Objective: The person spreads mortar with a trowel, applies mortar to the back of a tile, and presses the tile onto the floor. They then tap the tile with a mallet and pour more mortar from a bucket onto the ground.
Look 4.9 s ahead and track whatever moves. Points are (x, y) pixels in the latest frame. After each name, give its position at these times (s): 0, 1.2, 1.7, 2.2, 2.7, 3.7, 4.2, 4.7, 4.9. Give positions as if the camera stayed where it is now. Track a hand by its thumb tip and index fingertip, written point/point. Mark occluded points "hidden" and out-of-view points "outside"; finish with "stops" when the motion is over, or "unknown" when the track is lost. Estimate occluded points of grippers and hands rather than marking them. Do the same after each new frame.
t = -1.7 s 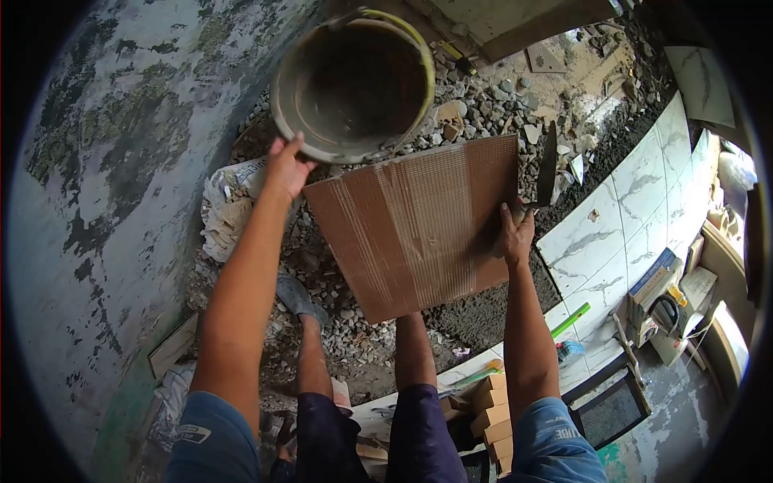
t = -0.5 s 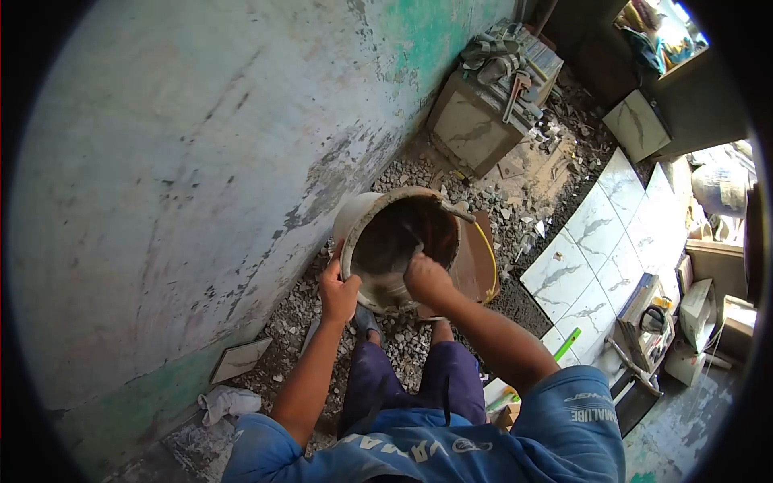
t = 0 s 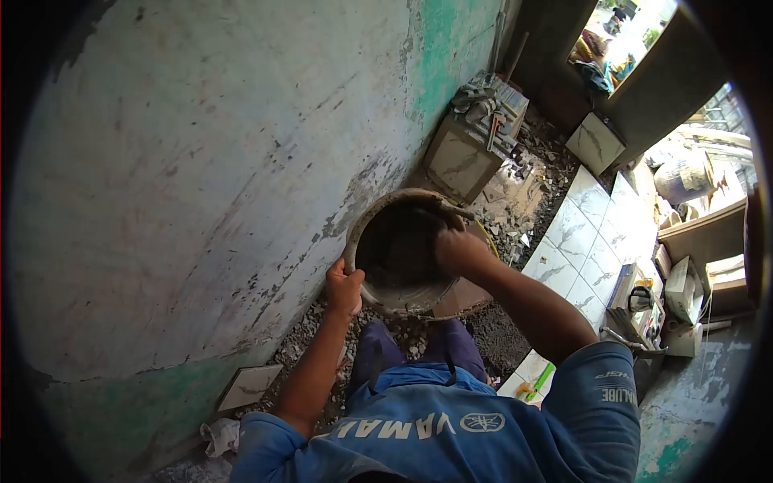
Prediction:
mortar bucket with yellow handle: (405, 254) (389, 250) (379, 276) (365, 286) (381, 275) (439, 267) (433, 279) (444, 287) (448, 290)
trowel with wooden handle: hidden (417, 232) (407, 256) (398, 277) (391, 295) (444, 293) (412, 302) (431, 309) (443, 310)
left hand: (357, 274)/(359, 260) (340, 281)/(329, 239) (336, 298)/(325, 256) (321, 315)/(316, 277) (325, 301)/(326, 277) (381, 294)/(385, 287) (381, 301)/(382, 260) (396, 306)/(395, 273) (402, 311)/(402, 293)
right hand: (438, 256)/(443, 254) (440, 270)/(444, 263) (427, 286)/(435, 291) (382, 326)/(388, 327) (404, 321)/(408, 317) (445, 310)/(446, 315) (417, 315)/(416, 324) (442, 325)/(434, 333) (456, 339)/(445, 342)

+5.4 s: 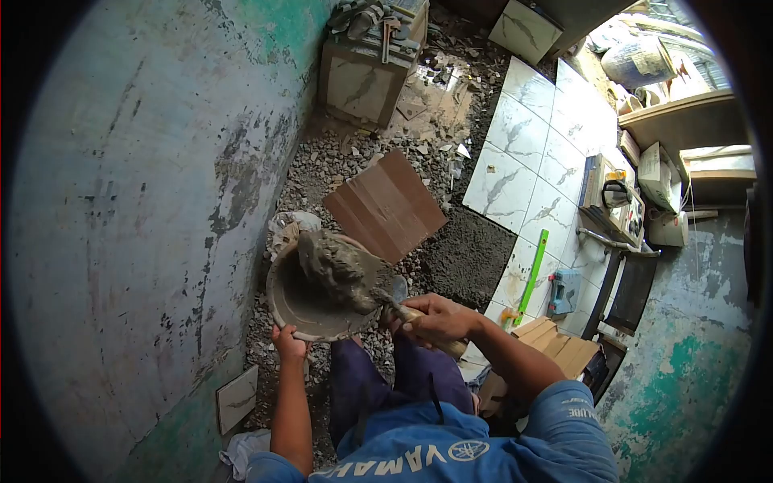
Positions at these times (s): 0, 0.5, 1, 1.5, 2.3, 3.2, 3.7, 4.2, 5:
mortar bucket with yellow handle: (321, 293) (336, 287) (334, 284) (334, 278) (326, 281) (333, 284) (334, 283) (330, 278) (326, 275)
trowel with wooden handle: (356, 284) (394, 216) (388, 217) (386, 242) (332, 276) (341, 293) (334, 299) (334, 275) (397, 219)
left hand: (292, 327)/(285, 313) (308, 307)/(307, 298) (310, 304)/(307, 295) (312, 296)/(310, 290) (311, 305)/(309, 298) (318, 308)/(315, 300) (318, 307)/(315, 298) (312, 304)/(308, 295) (312, 272)/(304, 266)
right hand: (406, 326)/(392, 324) (405, 240)/(402, 238) (390, 241)/(395, 236) (384, 275)/(387, 270) (343, 291)/(347, 285) (351, 308)/(357, 307) (343, 313)/(348, 310) (352, 296)/(348, 295) (407, 244)/(413, 235)

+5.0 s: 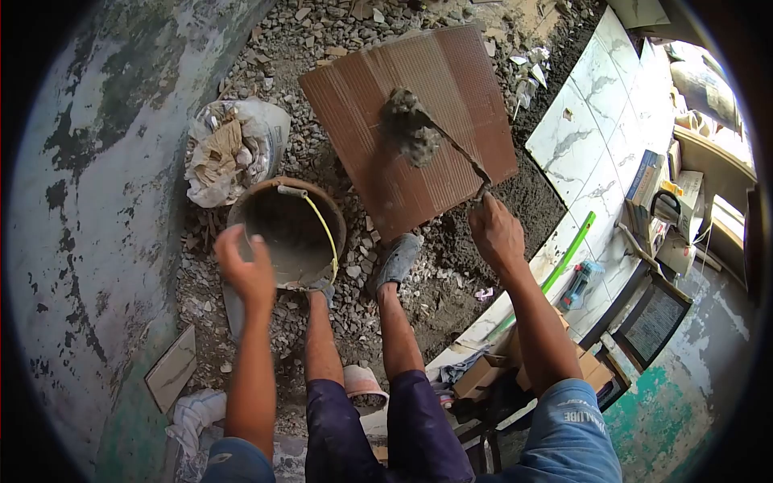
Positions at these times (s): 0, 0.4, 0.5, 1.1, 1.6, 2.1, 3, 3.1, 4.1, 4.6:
trowel with wooden handle: (461, 152) (446, 126) (451, 116) (458, 91) (462, 99) (486, 85) (407, 114) (397, 121) (381, 158) (402, 97)
left hand: (257, 240)/(241, 226) (348, 151)/(346, 152) (348, 150)/(348, 151) (349, 149)/(347, 151) (349, 149)/(347, 151) (349, 149)/(348, 151) (334, 145)/(337, 140) (334, 145)/(339, 141) stops
right hand: (474, 212)/(486, 195) (468, 158)/(478, 161) (471, 139)/(479, 144) (476, 114)/(480, 125) (475, 120)/(481, 131) (494, 107)/(488, 127) (421, 137)/(414, 161) (413, 147)/(410, 171) (399, 189)/(413, 198) (409, 124)/(418, 141)

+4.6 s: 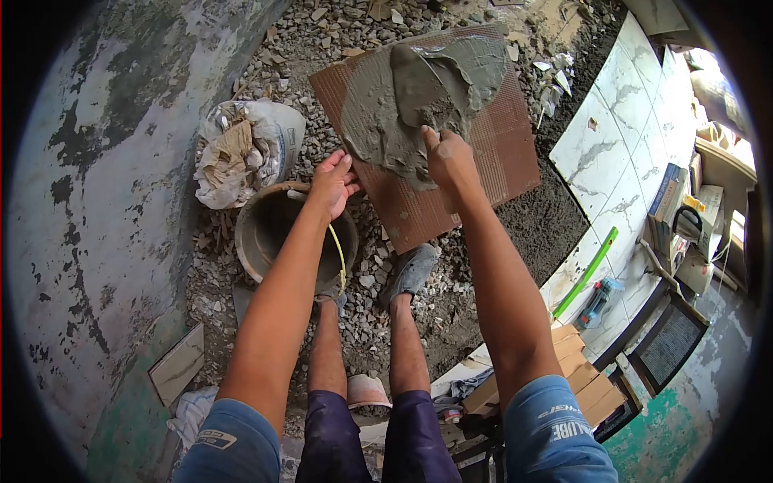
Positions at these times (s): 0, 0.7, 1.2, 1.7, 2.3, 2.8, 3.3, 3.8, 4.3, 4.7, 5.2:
trowel with wooden handle: (419, 99) (498, 166) (510, 169) (503, 143) (495, 98) (483, 74) (481, 79) (514, 190) (523, 216) (533, 221) (433, 248)
square tile with ribbed brown back: (429, 132) (438, 132) (443, 135) (444, 132) (445, 132) (446, 129) (445, 130) (444, 133) stops
right hand: (426, 128)/(436, 147) (494, 194)/(486, 211) (518, 200)/(517, 216) (520, 167)/(517, 191) (489, 111)/(470, 124) (468, 83)/(456, 99) (464, 92)/(447, 107) (502, 207)/(488, 219) (515, 238)/(501, 252) (526, 243)/(512, 257) (442, 280)/(440, 293)

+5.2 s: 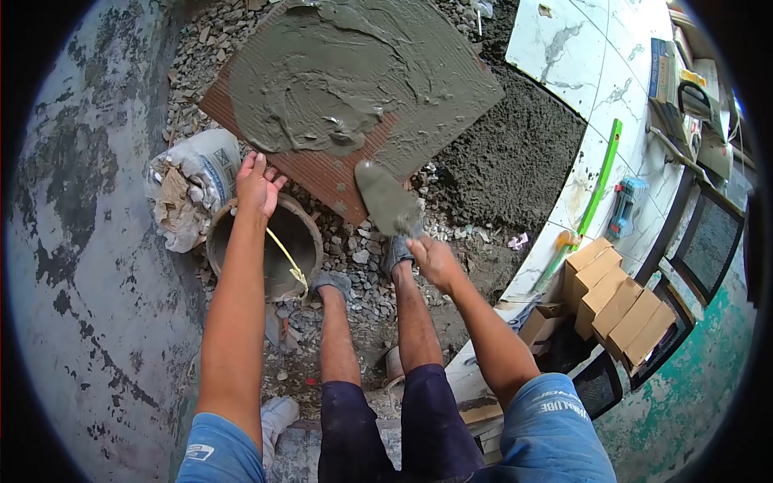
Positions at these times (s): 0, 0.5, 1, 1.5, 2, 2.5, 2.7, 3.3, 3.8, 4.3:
trowel with wooden handle: (393, 209) (387, 182) (411, 261) (364, 143) (382, 182) (310, 110) (346, 156) (386, 182) (284, 97) (278, 66)
square tile with ribbed brown back: (353, 88) (347, 96) (343, 109) (329, 101) (326, 94) (320, 100) (325, 100) (326, 103) (316, 102) (324, 104)
right hand: (411, 241)/(420, 254) (407, 215)/(414, 199) (418, 284)/(422, 272) (398, 179)/(407, 193) (427, 188)/(440, 177) (353, 99)/(368, 100) (387, 143)/(395, 142) (431, 170)/(435, 156) (328, 87)/(343, 74) (315, 76)/(340, 70)

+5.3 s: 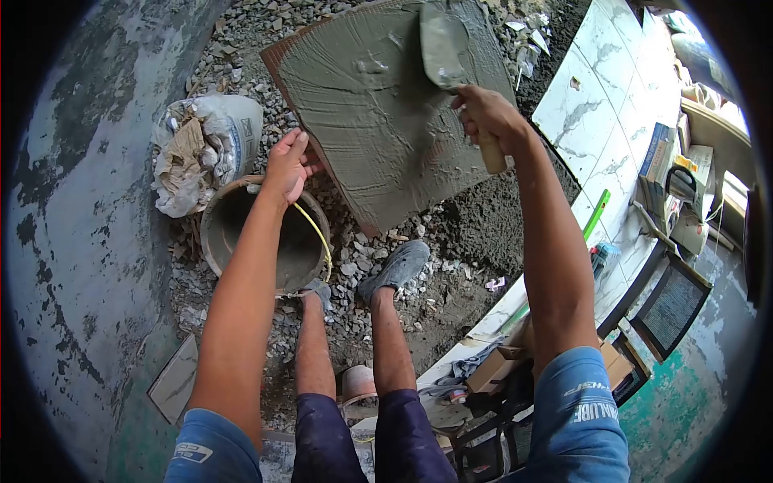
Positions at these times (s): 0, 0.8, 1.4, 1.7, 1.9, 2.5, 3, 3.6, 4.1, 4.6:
trowel with wooden handle: (447, 60) (450, 168) (397, 87) (470, 41) (478, 42) (402, 160) (497, 150) (395, 211) (394, 309) (280, 260)
square tile with ribbed brown back: (395, 111) (403, 107) (405, 104) (403, 105) (404, 104) (405, 108) (411, 108) (407, 110) (400, 103) (402, 106)
right hand: (459, 94)/(457, 112) (464, 206)/(467, 212) (425, 120)/(433, 131) (479, 66)/(478, 84) (482, 64)/(481, 83) (444, 187)/(455, 185) (499, 187)/(495, 200) (416, 251)/(422, 255) (428, 344)/(439, 339) (286, 306)/(299, 308)

